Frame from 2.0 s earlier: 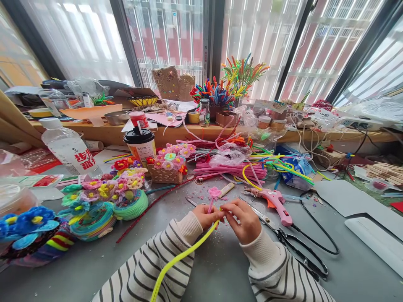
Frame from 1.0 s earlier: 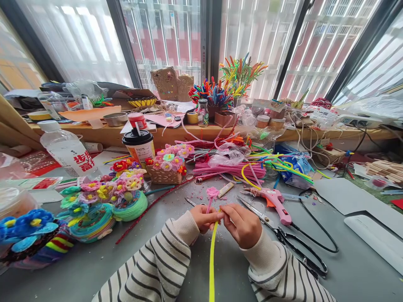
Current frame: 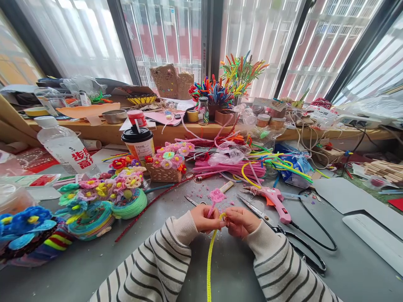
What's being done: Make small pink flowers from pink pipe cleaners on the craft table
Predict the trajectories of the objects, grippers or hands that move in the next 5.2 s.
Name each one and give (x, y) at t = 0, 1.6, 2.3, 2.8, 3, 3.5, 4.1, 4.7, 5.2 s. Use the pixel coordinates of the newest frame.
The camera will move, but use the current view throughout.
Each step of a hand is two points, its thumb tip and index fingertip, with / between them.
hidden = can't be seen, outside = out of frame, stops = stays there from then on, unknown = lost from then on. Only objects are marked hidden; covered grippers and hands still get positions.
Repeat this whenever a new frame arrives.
pink pipe cleaner flower: (217, 196) (222, 221) (218, 233) (223, 234) (225, 235) (225, 230) (221, 221) (209, 199) (199, 191)
long yellow pipe cleaner: (209, 262) (207, 257) (200, 262) (199, 266) (200, 267) (215, 261) (207, 259) (216, 248) (201, 250)
left hand: (228, 223)/(217, 226) (225, 212)/(225, 213) (222, 209)/(225, 209) (223, 212)/(226, 211) (224, 212)/(226, 212) (228, 218)/(226, 220) (227, 219)/(225, 222) (229, 215)/(227, 219) (220, 200)/(216, 208)

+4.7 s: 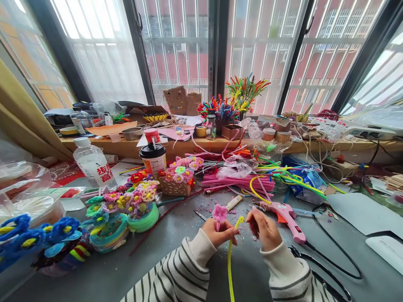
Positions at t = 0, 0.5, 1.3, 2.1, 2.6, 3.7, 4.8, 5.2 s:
pink pipe cleaner flower: (220, 213) (210, 205) (204, 203) (183, 203) (190, 202) (206, 201) (200, 199) (201, 200)
long yellow pipe cleaner: (229, 267) (217, 269) (211, 277) (200, 274) (202, 274) (209, 274) (198, 259) (197, 259)
large black-handled scissors: (295, 252) (292, 250) (286, 253) (238, 242) (240, 243) (237, 244) hidden hidden
left hand: (241, 231)/(239, 236) (231, 215)/(228, 223) (223, 210)/(223, 216) (209, 200)/(211, 207) (215, 205)/(216, 212) (218, 215)/(220, 222) (194, 202)/(194, 202) (192, 206)/(191, 206)
right hand: (254, 211)/(248, 225) (323, 274)/(312, 262) (295, 276)/(301, 280) (264, 274)/(243, 274) (261, 276)/(242, 275) (244, 255)/(247, 272) unknown

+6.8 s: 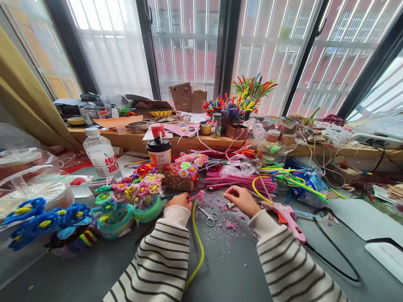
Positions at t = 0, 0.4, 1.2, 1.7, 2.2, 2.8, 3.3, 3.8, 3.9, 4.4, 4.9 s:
pink pipe cleaner flower: (200, 195) (209, 194) (213, 197) (218, 203) (225, 217) (223, 213) (227, 208) (230, 216) (230, 216) (230, 214) (217, 199)
small yellow pipe cleaner coil: hidden (224, 212) (227, 215) (228, 218) hidden hidden (239, 211) (234, 213) (234, 213) (233, 214) hidden
left hand: (191, 201)/(190, 201) (219, 204)/(220, 210) (223, 216)/(220, 214) (225, 223)/(222, 212) (224, 218)/(224, 217) (224, 218)/(222, 217) (225, 214)/(224, 225) (229, 222)/(226, 236) (230, 223)/(227, 234) (228, 219)/(231, 227) (218, 203)/(222, 209)
right hand: (224, 195)/(225, 197) (226, 214)/(227, 215) (226, 213)/(222, 219) (229, 212)/(227, 220) (229, 212)/(228, 222) (229, 214)/(226, 220) (244, 213)/(240, 216) (238, 214)/(233, 216) (237, 215)/(233, 217) (238, 211)/(235, 217) (224, 245)/(228, 251)

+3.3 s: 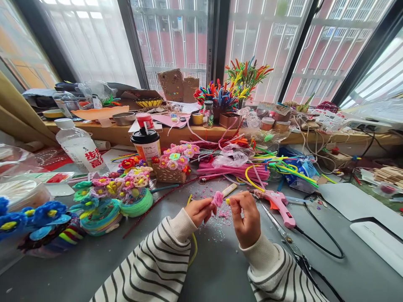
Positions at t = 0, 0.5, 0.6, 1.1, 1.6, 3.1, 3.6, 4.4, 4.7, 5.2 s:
pink pipe cleaner flower: (218, 199) (220, 206) (220, 206) (220, 205) (208, 190) (217, 202) stops
small yellow pipe cleaner coil: (228, 201) (223, 203) (223, 203) (223, 204) hidden (219, 246) stops
left hand: (215, 205)/(215, 215) (220, 212)/(216, 226) (220, 213)/(218, 224) (218, 209)/(222, 217) (208, 194)/(213, 200) (219, 210)/(223, 210) (218, 208)/(223, 210) (217, 209)/(222, 213) stops
right hand: (234, 202)/(230, 206) (228, 204)/(223, 207) (227, 205)/(223, 207) (228, 201)/(225, 207) (215, 235)/(219, 240) (223, 207)/(217, 202) stops

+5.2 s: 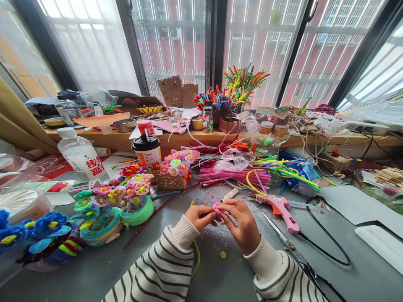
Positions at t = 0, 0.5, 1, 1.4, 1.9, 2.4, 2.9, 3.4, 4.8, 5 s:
pink hot glue gun: (280, 206) (280, 206) (278, 204) (278, 204) (280, 204) (286, 202) (295, 202) hidden (260, 198) (260, 199)
left hand: (220, 214)/(223, 219) (219, 214)/(222, 216) (212, 207)/(215, 208) (212, 206)/(214, 207) (213, 208)/(214, 207) (213, 208)/(214, 207) (212, 208)/(213, 208) (212, 208)/(214, 209) (218, 212)/(221, 213) (218, 211)/(221, 215)
right hand: (223, 213)/(218, 208) (223, 213)/(217, 210) (285, 224)/(283, 221) (273, 208)/(286, 213) (276, 207)/(285, 208) (283, 207)/(294, 203) (291, 207)/(303, 204) unknown

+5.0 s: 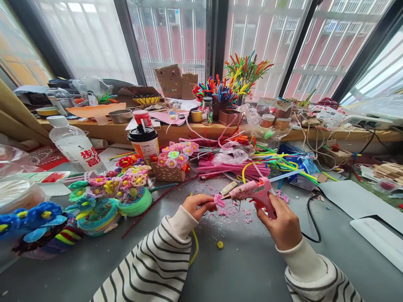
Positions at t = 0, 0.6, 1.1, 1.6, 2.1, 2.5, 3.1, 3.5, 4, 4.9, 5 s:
pink pipe cleaner flower: (219, 200) (218, 200) (219, 201) (219, 200) (216, 196) (201, 181) (204, 182) (206, 183) (207, 184) (218, 197) (219, 199)
small yellow pipe cleaner coil: (220, 245) (220, 245) (220, 245) (220, 245) (220, 245) (220, 245) (220, 245) (220, 245) (220, 245) (233, 209) (235, 206)
pink hot glue gun: (258, 191) (257, 192) (257, 192) (256, 192) (266, 187) (282, 187) (288, 178) (295, 202) (294, 209) stops
left hand: (216, 203)/(219, 207) (215, 203)/(218, 206) (215, 204)/(218, 205) (215, 204)/(218, 202) (213, 200)/(215, 200) (201, 189)/(203, 187) (203, 189)/(204, 189) (205, 191)/(206, 190) (206, 192)/(207, 192) (213, 201)/(216, 200) (215, 204)/(218, 202)
right hand: (259, 204)/(263, 193) (260, 204)/(262, 194) (261, 204)/(262, 194) (260, 204)/(264, 194) (262, 201)/(271, 191) (280, 193)/(276, 193) (295, 198)/(286, 183) (300, 214)/(299, 206) (256, 219)/(251, 218) (235, 211)/(234, 210) (239, 210)/(236, 207)

